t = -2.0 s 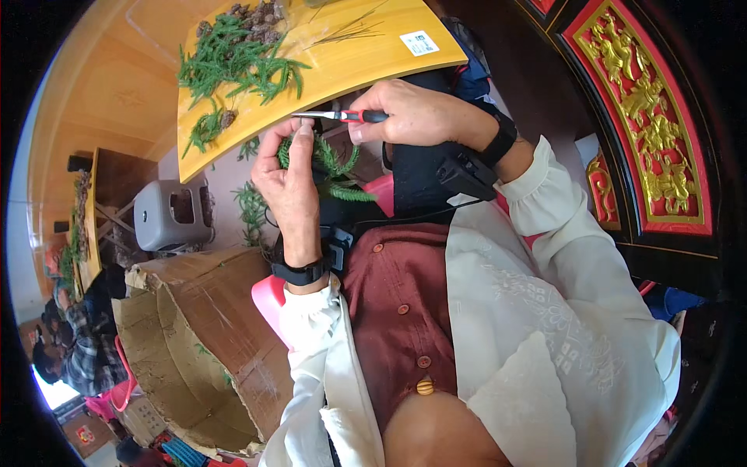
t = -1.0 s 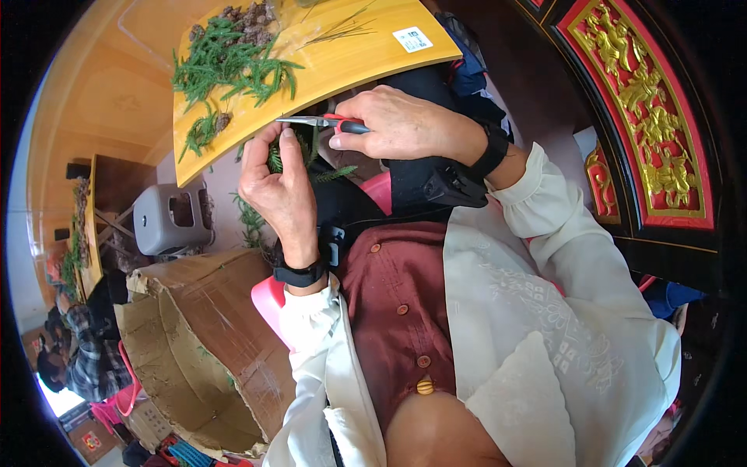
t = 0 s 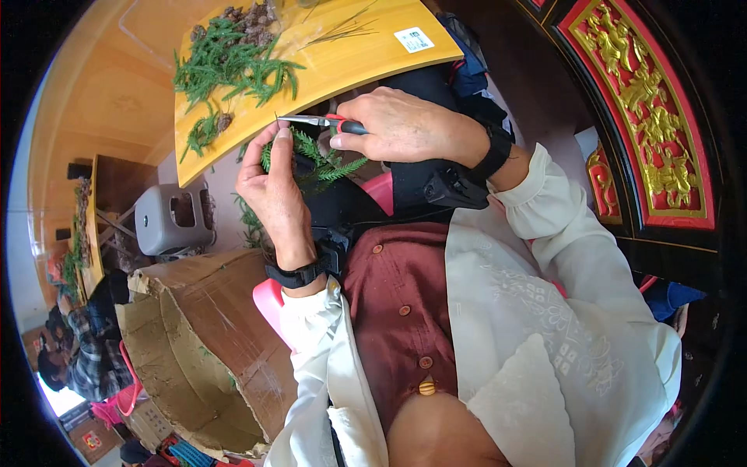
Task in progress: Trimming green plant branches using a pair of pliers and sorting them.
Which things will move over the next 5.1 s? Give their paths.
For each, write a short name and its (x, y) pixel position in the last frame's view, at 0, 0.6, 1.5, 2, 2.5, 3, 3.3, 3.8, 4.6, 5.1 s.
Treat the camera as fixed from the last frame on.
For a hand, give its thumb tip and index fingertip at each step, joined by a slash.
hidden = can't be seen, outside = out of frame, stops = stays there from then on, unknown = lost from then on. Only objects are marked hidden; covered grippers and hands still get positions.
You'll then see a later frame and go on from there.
red and black needle-nose pliers: (331, 123) (323, 125) (305, 116) (294, 111) (312, 115) (309, 120) (315, 117) (296, 121) (287, 124) (296, 121)
green branch wreath with pine cone: (306, 158) (299, 159) (283, 171) (265, 164) (283, 160) (285, 163) (287, 164) (275, 160) (273, 172) (281, 171)
left hand: (282, 130)/(279, 120) (275, 135)/(272, 125) (264, 152)/(262, 146) (251, 152)/(243, 137) (270, 145)/(261, 127) (277, 149)/(265, 132) (278, 153)/(266, 137) (263, 146)/(249, 138) (224, 157)/(239, 147) (234, 153)/(246, 146)
right hand: (336, 145)/(352, 128) (330, 144)/(345, 130) (306, 119)/(305, 110) (324, 122)/(323, 108) (338, 138)/(340, 134) (330, 137)/(342, 125) (342, 130)/(343, 114) (311, 138)/(328, 118) (329, 124)/(308, 113) (325, 125)/(307, 118)

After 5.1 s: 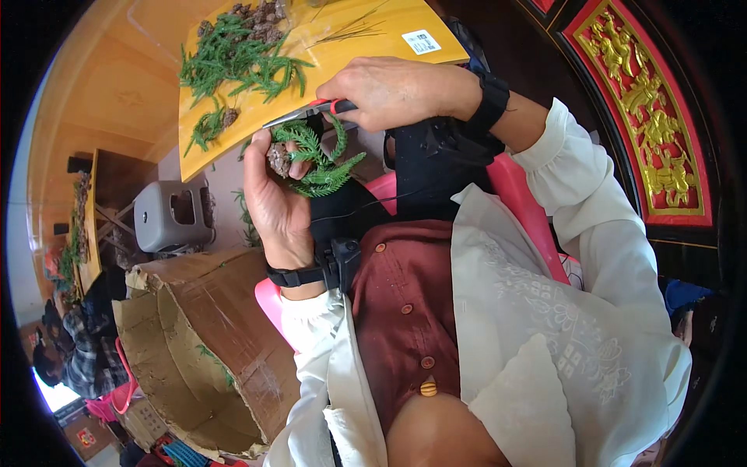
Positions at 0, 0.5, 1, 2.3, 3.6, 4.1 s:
red and black needle-nose pliers: (320, 107) (308, 118) (302, 121) hidden (354, 45) (376, 43)
green branch wreath with pine cone: (303, 154) (289, 152) (288, 153) outside hidden hidden
left hand: (257, 133)/(269, 127) (243, 132)/(254, 133) (249, 137)/(256, 138) (113, 236)/(116, 211) (329, 190)/(328, 189) (321, 137)/(325, 130)
right hand: (349, 113)/(330, 105) (338, 124)/(337, 112) (323, 135)/(330, 118) outside (301, 77)/(310, 67) (290, 119)/(301, 115)

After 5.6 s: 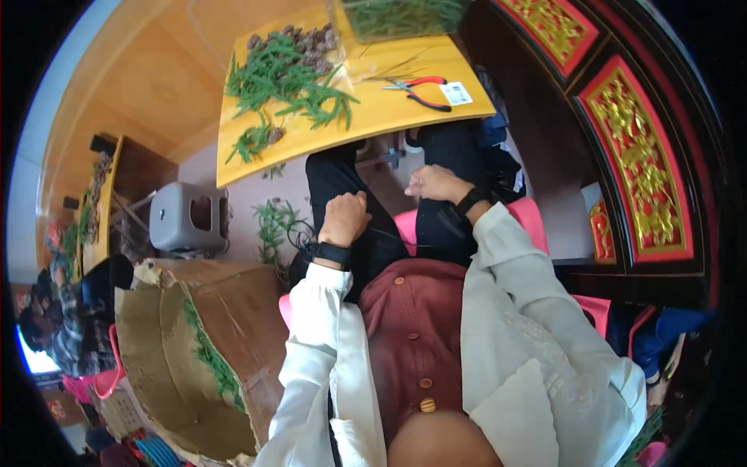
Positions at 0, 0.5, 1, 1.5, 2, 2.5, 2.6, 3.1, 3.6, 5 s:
pine cone on a wire: (275, 135) (275, 135) (275, 135) (277, 125) (335, 128) (410, 140) (404, 144) (404, 143) (410, 148) (387, 174)
left hand: (371, 216)/(359, 203) (386, 206)/(381, 206) (380, 170)/(368, 148) (303, 127)/(295, 124) (468, 99)/(465, 96) (482, 135)/(484, 124) (472, 140)/(474, 126) (473, 148)/(473, 136) (464, 139)/(463, 131) (411, 175)/(409, 170)
right hand: (409, 193)/(415, 190) (420, 187)/(421, 187) (426, 190)/(429, 189) (417, 185)/(419, 184) (477, 201)/(477, 197) (447, 186)/(446, 185) (443, 185)/(442, 185) (441, 186)/(441, 187) (459, 143)/(453, 145) (417, 161)/(411, 152)

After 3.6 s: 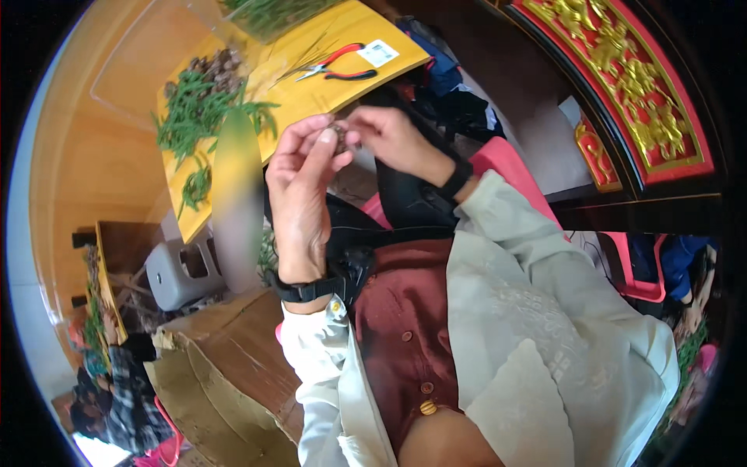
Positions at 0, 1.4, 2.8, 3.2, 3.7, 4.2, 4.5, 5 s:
pine cone on a wire: (336, 139) (317, 182) (337, 185) (343, 141) (352, 121) (355, 115) (347, 129) (342, 132)
looped green conifer branch: (256, 118) (256, 118) (209, 122) (232, 111) (257, 110) (272, 96) (287, 99) (292, 93)
left hand: (321, 134)/(321, 121) (288, 206)/(288, 197) (187, 145)/(188, 140) (203, 140)/(209, 125) (242, 125)/(250, 112) (273, 154)/(291, 114) (296, 156)/(322, 124) (281, 118)/(271, 102)
right hand: (347, 129)/(343, 133) (285, 186)/(278, 177) (322, 171)/(320, 181) (339, 117)/(330, 126) (384, 78)/(366, 85) (393, 77)/(374, 85) (392, 91)/(367, 98) (397, 91)/(373, 87)

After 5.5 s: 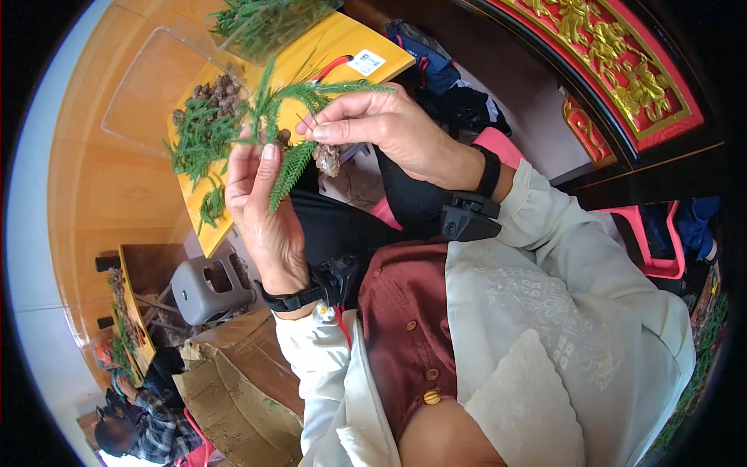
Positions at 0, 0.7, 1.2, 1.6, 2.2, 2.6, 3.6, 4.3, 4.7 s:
pine cone on a wire: (327, 158) (353, 162) (362, 133) (356, 129) (365, 109) (367, 107) (373, 102) (364, 128) (359, 161)
looped green conifer branch: (291, 118) (269, 143) (330, 133) (326, 130) (305, 127) (302, 126) (296, 118) (295, 118) (300, 131)
left hand: (264, 145)/(259, 126) (243, 154)/(239, 143) (288, 139)/(273, 116) (317, 146)/(299, 129) (273, 144)/(277, 132) (268, 148)/(276, 129) (268, 148)/(269, 125) (268, 151)/(267, 126) (274, 150)/(267, 123)
right hand: (321, 134)/(308, 137) (337, 144)/(330, 149) (346, 119)/(340, 111) (347, 102)/(338, 105) (361, 78)/(341, 82) (361, 74)/(341, 79) (369, 71)/(347, 75) (356, 104)/(349, 102) (348, 151)/(347, 148)

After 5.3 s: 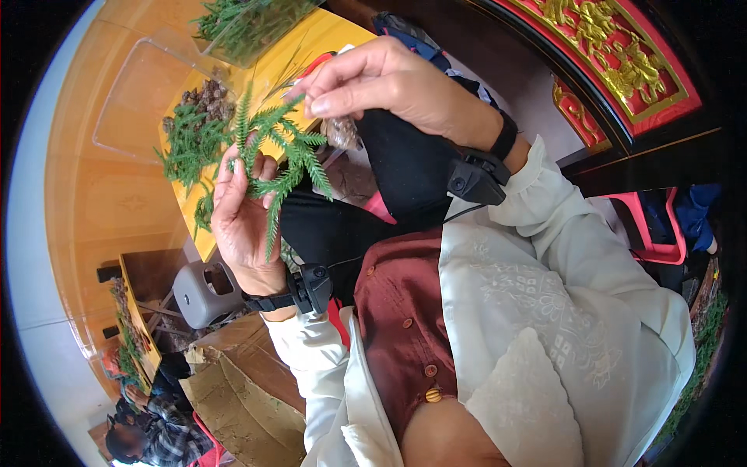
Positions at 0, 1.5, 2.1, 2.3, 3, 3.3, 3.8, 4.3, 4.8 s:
pine cone on a wire: (342, 131) (332, 148) (331, 169) (325, 148) (312, 129) (315, 152) (350, 100) (328, 121) (318, 169)
looped green conifer branch: (277, 153) (253, 146) (283, 168) (282, 145) (269, 114) (261, 135) (267, 130) (258, 130) (266, 150)
left hand: (234, 169)/(235, 145) (221, 162)/(218, 155) (272, 158)/(259, 144) (243, 157)/(221, 136) (235, 162)/(249, 144) (224, 164)/(229, 157) (182, 180)/(220, 141) (176, 184)/(213, 144) (180, 179)/(226, 140)
right hand: (319, 109)/(312, 116) (313, 135)/(300, 133) (310, 162)/(307, 159) (308, 136)/(301, 134) (312, 95)/(291, 102) (301, 128)/(294, 131) (332, 81)/(332, 78) (315, 102)/(318, 98) (303, 164)/(305, 166)

